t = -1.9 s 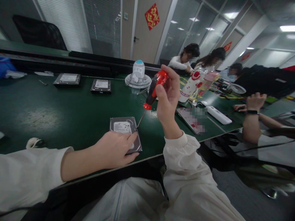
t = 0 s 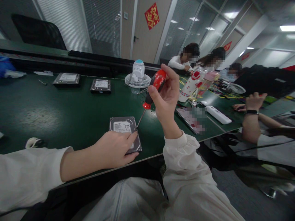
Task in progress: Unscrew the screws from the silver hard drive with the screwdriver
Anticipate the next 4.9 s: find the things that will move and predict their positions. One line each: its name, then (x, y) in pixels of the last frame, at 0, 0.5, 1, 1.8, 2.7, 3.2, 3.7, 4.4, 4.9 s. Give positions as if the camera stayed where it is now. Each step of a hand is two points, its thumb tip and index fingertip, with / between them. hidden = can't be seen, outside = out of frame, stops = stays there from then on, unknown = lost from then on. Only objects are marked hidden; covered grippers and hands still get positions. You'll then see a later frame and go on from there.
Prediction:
right hand: (153, 88)/(161, 67) (156, 88)/(160, 66) (159, 87)/(161, 66) (154, 89)/(161, 66) (154, 87)/(163, 68) (152, 89)/(160, 67) (154, 89)/(164, 71) (156, 88)/(160, 66) (158, 87)/(161, 65)

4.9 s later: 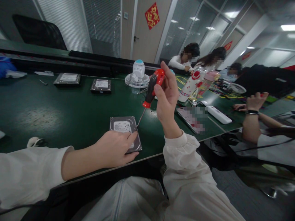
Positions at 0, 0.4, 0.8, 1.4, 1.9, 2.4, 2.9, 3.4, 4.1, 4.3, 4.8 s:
right hand: (158, 87)/(161, 65) (152, 88)/(159, 62) (152, 88)/(159, 64) (160, 85)/(162, 64) (159, 87)/(162, 63) (156, 86)/(160, 64) (155, 87)/(159, 62) (155, 87)/(158, 61) (152, 89)/(161, 67) (158, 88)/(161, 66) (159, 89)/(161, 66)

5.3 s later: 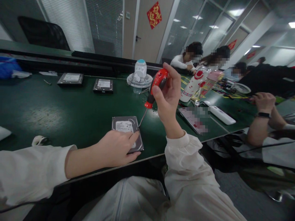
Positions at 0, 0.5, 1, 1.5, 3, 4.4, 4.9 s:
right hand: (156, 89)/(163, 65) (154, 88)/(164, 65) (153, 88)/(166, 65) (154, 88)/(169, 62) (164, 85)/(165, 66) stops

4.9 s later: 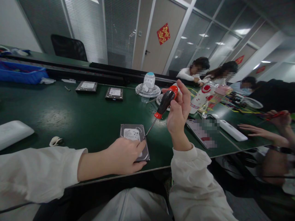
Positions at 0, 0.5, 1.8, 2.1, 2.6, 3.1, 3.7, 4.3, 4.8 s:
right hand: (172, 101)/(177, 83) (172, 101)/(176, 83) (168, 102)/(177, 87) (170, 101)/(176, 82) (173, 101)/(177, 82) (174, 100)/(179, 84) (172, 101)/(176, 85) (164, 102)/(176, 85) (169, 100)/(177, 83)

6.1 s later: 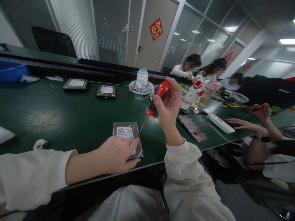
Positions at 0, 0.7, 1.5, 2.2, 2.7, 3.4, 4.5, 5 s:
red and black screwdriver: (154, 106) (154, 106) (154, 107) (156, 107) (160, 105) (147, 114) (148, 120) (148, 120)
left hand: (137, 157)/(138, 139) (137, 156)/(137, 139) (138, 155)/(137, 136) (138, 155)/(137, 136) (138, 155)/(137, 136) (137, 155)/(132, 145) (137, 157)/(132, 142) (137, 157)/(132, 142)
right hand: (158, 96)/(165, 79) (162, 96)/(166, 82) (164, 95)/(165, 77) (167, 95)/(169, 76) (172, 93)/(175, 75) (139, 111)/(139, 99) unknown

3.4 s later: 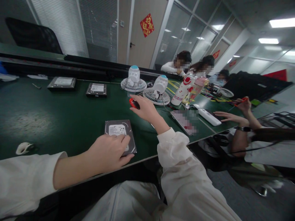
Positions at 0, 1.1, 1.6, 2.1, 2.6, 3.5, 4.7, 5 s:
red and black screwdriver: (140, 110) (141, 117) stops
small screw: hidden hidden hidden hidden (143, 100) (133, 138) (142, 146) (142, 146)
left hand: (131, 151)/(125, 142) (131, 153)/(125, 139) (131, 153)/(126, 139) (131, 153)/(125, 140) (131, 151)/(125, 137) (130, 138)/(132, 140) (131, 139)/(129, 142) (130, 139)/(129, 142)

